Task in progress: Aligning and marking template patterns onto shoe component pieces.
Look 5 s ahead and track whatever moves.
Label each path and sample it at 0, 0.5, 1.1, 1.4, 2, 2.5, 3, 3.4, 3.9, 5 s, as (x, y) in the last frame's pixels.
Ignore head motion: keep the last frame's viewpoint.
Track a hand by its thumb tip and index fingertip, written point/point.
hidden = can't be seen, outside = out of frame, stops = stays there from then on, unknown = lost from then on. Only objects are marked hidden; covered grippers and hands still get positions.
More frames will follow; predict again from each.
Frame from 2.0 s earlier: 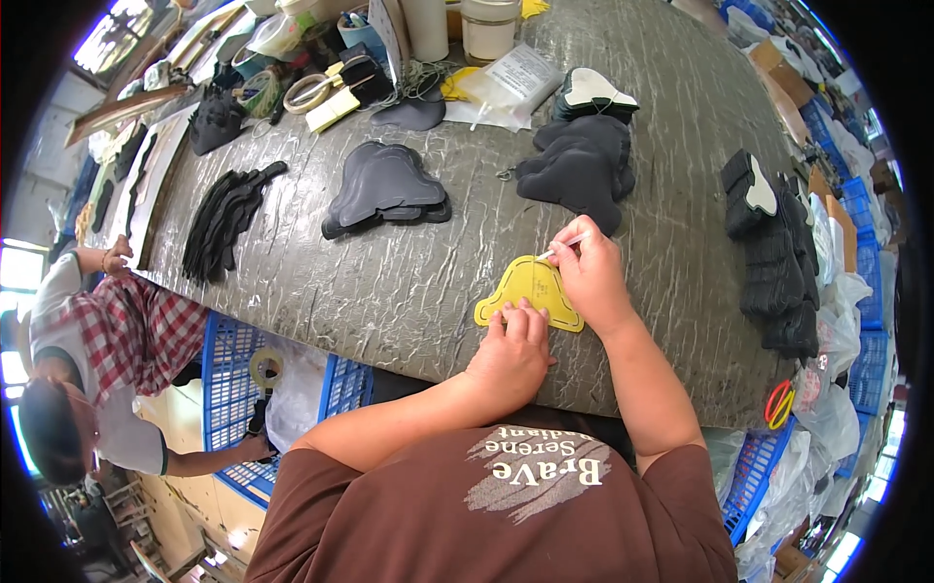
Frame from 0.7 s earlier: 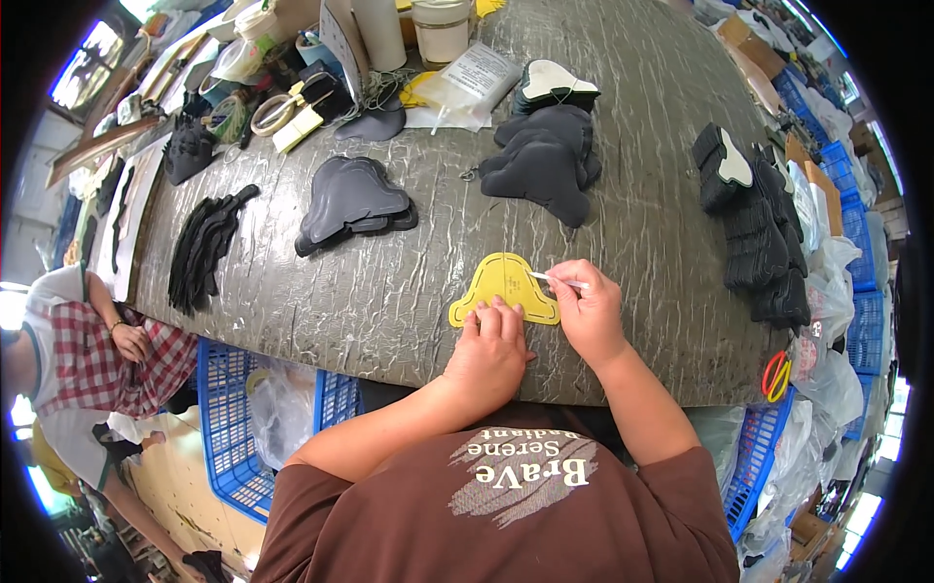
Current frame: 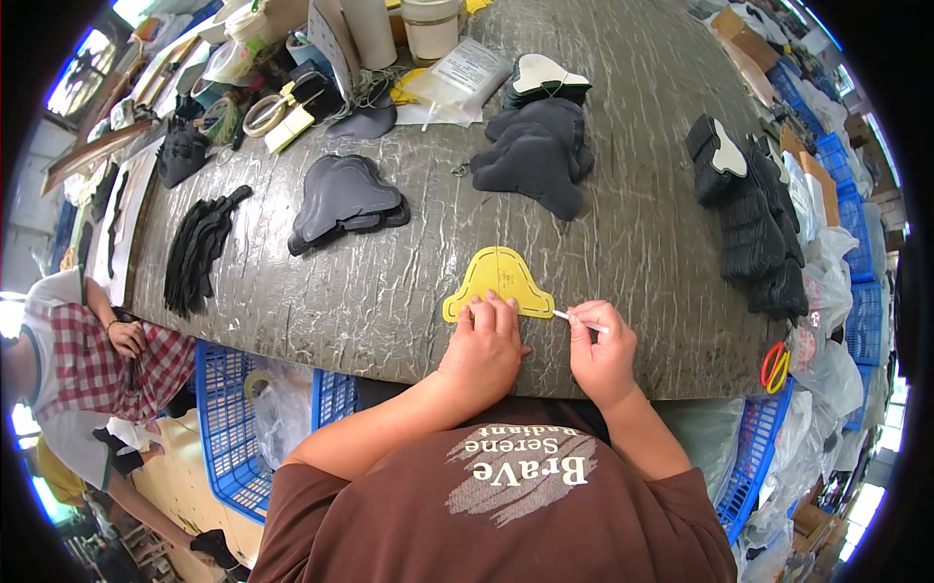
white marking pen: (579, 321) (571, 321) (476, 310) (477, 317) (516, 299) (532, 293) (540, 296) (565, 303) (570, 190) hidden
dark gray shoe piece: (530, 172) (530, 172) (530, 172) (530, 172) (530, 172) (530, 172) (530, 172) (530, 172) (533, 169) (520, 267)
left hand: (517, 351)/(505, 303) (484, 288)/(479, 281) (481, 290)/(483, 274) (482, 292)/(484, 276) (478, 291)/(483, 280) (478, 291)/(482, 279) (477, 291)/(482, 280) (477, 292)/(479, 280) (471, 277)/(472, 238) (473, 298)/(462, 262)
right hand: (570, 319)/(579, 321) (561, 317)/(571, 321) (469, 315)/(479, 310) (468, 320)/(480, 316) (509, 297)/(519, 295) (521, 292)/(533, 293) (531, 295)/(543, 297) (559, 301)/(568, 303) (562, 208)/(569, 192) (529, 325)/(538, 299)

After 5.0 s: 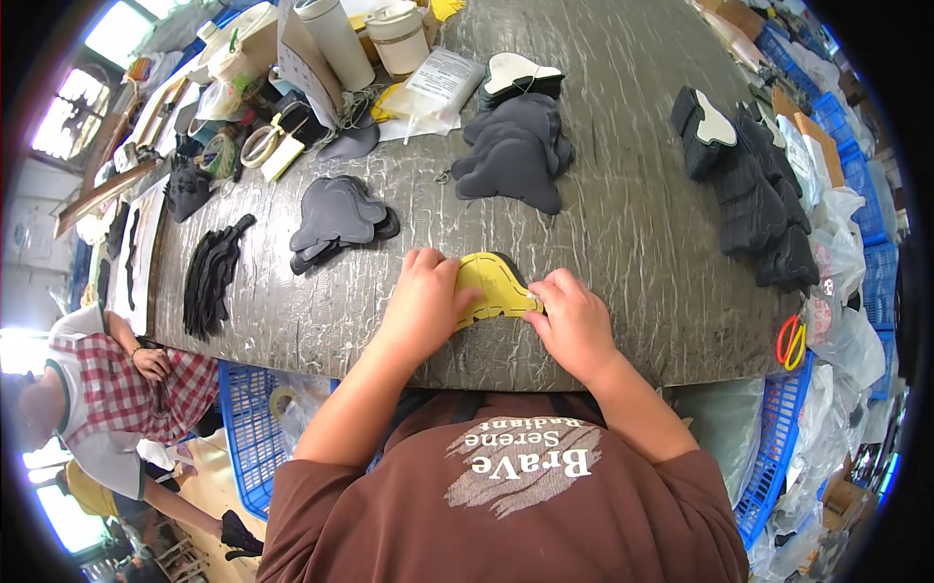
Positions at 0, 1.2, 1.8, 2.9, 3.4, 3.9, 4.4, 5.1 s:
yellow pattern template: (489, 287) (491, 286) (492, 286) (479, 288) (469, 299) (481, 291) (496, 286) (496, 285)
white marking pen: hidden (528, 302) (529, 304) (497, 274) (483, 274) (484, 260) (503, 234) (523, 238)
left hand: (468, 300)/(455, 266) (463, 325)/(462, 301) (465, 326)/(464, 304) (525, 374)/(502, 318) (528, 375)/(505, 318) (530, 372)/(507, 311) stops
right hand: (527, 322)/(533, 295) (528, 323)/(532, 296) (528, 322)/(533, 295) (484, 283)/(492, 279) (472, 283)/(478, 278) (474, 268)/(482, 262) (492, 234)/(500, 233) (512, 241)/(521, 237)

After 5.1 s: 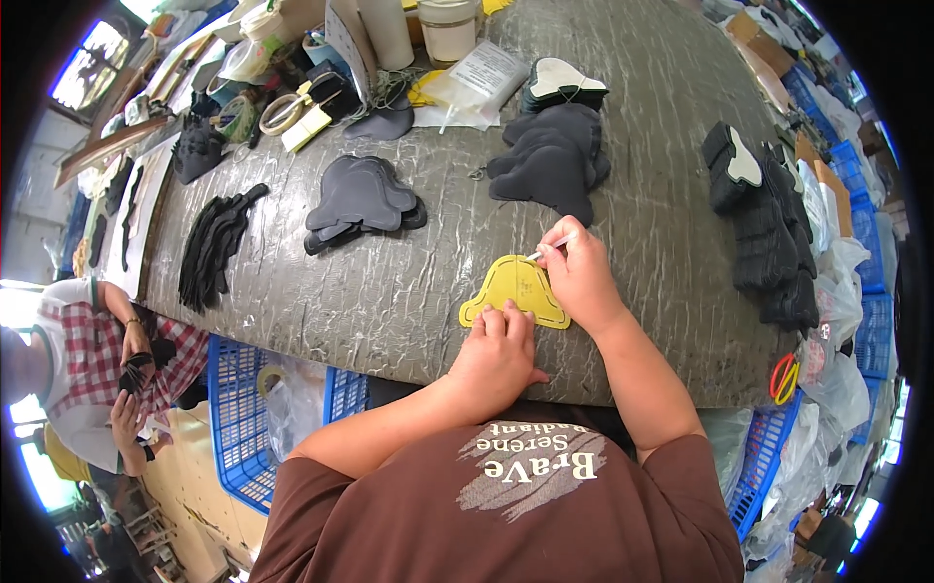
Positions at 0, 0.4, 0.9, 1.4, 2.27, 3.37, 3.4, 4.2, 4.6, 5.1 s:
yellow pattern template: (514, 289) (514, 289) (514, 289) (514, 290) (528, 282) (518, 292) (518, 292) (522, 293) (515, 287) (374, 191)
white marking pen: (550, 246) (566, 275) (587, 310) (585, 333) (491, 312) (549, 300) (550, 301) (578, 317) (606, 286) (563, 204)
left hand: (536, 378)/(524, 317) (534, 378)/(523, 317) (533, 379)/(521, 316) (533, 376)/(521, 317) (501, 296)/(503, 278) (496, 294)/(498, 285) (496, 294)/(498, 285) (497, 297)/(497, 285) (491, 286)/(493, 252) (355, 191)/(346, 187)
right hand: (539, 247)/(549, 245) (558, 275)/(565, 273) (577, 309)/(583, 309) (575, 330)/(584, 332) (485, 318)/(497, 316) (535, 300)/(545, 301) (535, 300)/(545, 301) (568, 315)/(576, 317) (602, 274)/(602, 270) (546, 230)/(565, 209)

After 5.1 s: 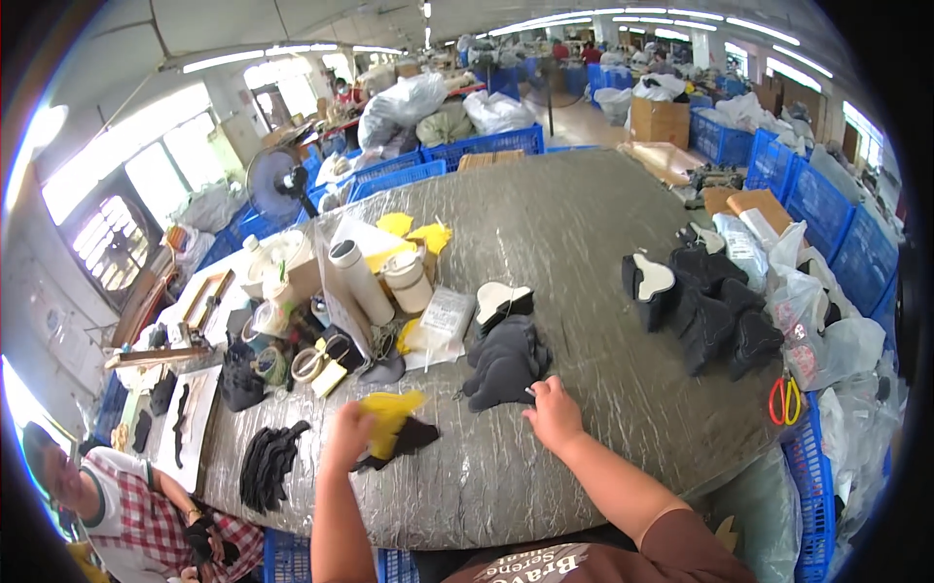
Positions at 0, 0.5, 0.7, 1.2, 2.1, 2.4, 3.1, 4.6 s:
yellow pattern template: (388, 418) (423, 435) (441, 449) (503, 466) (502, 465) (502, 465) (486, 476) (505, 464)
white marking pen: (531, 391) (523, 399) (527, 434) (533, 463) (537, 468) (537, 467) (489, 463) (513, 426)
dark gray shoe piece: (407, 437) (382, 428) stops
dark gray shoe piece: (502, 382) (500, 388) (497, 442) (512, 443) hidden hidden hidden hidden
left hand: (374, 420)/(367, 418) (397, 434)/(404, 434) (417, 442)/(418, 431) (484, 467)/(471, 444) (482, 499)/(482, 482) (513, 509)/(510, 484) (548, 521)/(518, 489) (549, 519)/(519, 481)
right hand: (525, 415)/(534, 394) (529, 409)/(532, 403) (528, 451)/(530, 441) (528, 492)/(533, 465) (532, 487)/(536, 468) (532, 485)/(537, 468) (483, 468)/(485, 467) (507, 427)/(513, 426)

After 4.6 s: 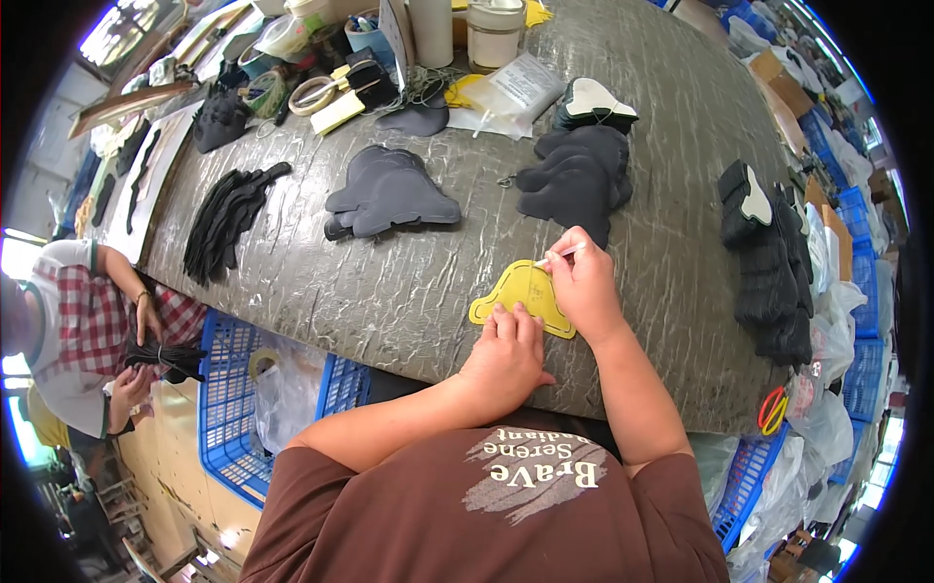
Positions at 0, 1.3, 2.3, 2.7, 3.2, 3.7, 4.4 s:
white marking pen: (559, 255) (599, 337) (527, 324) (500, 318) (540, 313) (556, 316) (577, 327)
left hand: (544, 381)/(532, 321) (540, 380)/(530, 320) (509, 304)/(509, 292) stops
right hand: (551, 253)/(559, 255) (588, 334)/(594, 337) (516, 328)/(526, 325) (494, 320)/(498, 318) (526, 316)/(535, 314) (543, 315)/(552, 314) (568, 325)/(577, 328)

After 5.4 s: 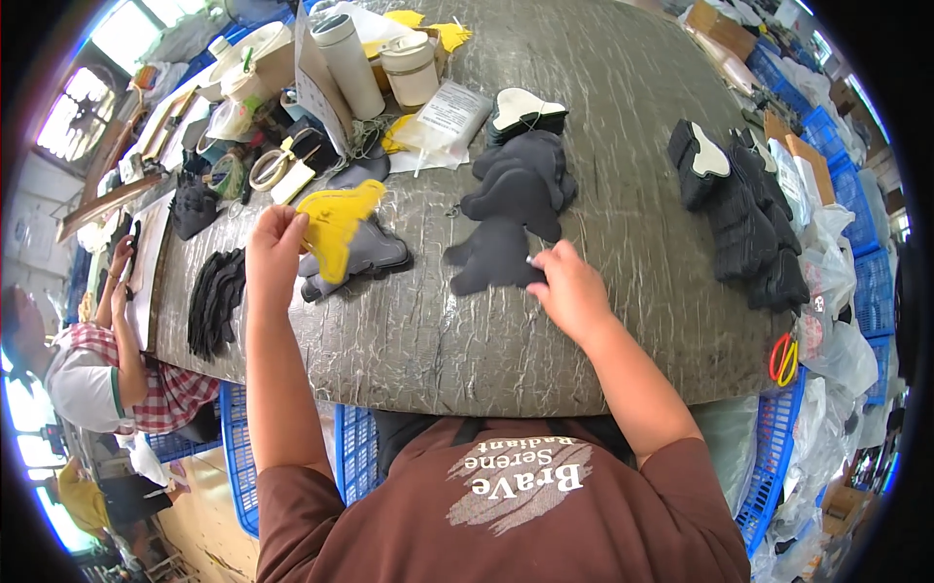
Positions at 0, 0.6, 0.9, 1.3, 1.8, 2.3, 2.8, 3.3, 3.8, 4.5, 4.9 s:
yellow pattern template: (336, 223) (495, 341) (495, 341) (489, 319) (488, 311) (488, 310) (489, 310) (490, 309) (465, 331) (482, 315) (491, 311)
white marking pen: (531, 261) (494, 258) (541, 201) (528, 313) (524, 326) (526, 323) (532, 322) (524, 295) (469, 312) (481, 281) (499, 257)
dark gray shoe piece: (493, 257) (484, 286) (521, 246) (548, 212) stops
dark gray shoe piece: hidden hidden (499, 304) (490, 285) hidden hidden hidden hidden hidden hidden hidden
left hand: (308, 223)/(308, 220) (471, 335)/(460, 298) (479, 335)/(466, 300) (462, 358)/(454, 318) (461, 351)/(457, 331) (462, 350)/(459, 330) (514, 374)/(509, 332) (534, 390)/(511, 334) stops
right hand: (531, 291)/(538, 268) (500, 282)/(503, 264) (535, 230)/(542, 217) (520, 350)/(531, 307) (522, 345)/(527, 322) (522, 344)/(528, 320) (526, 341)/(532, 318) (510, 294)/(517, 291) (461, 317)/(463, 314) (474, 282)/(481, 277) (488, 264)/(495, 260)

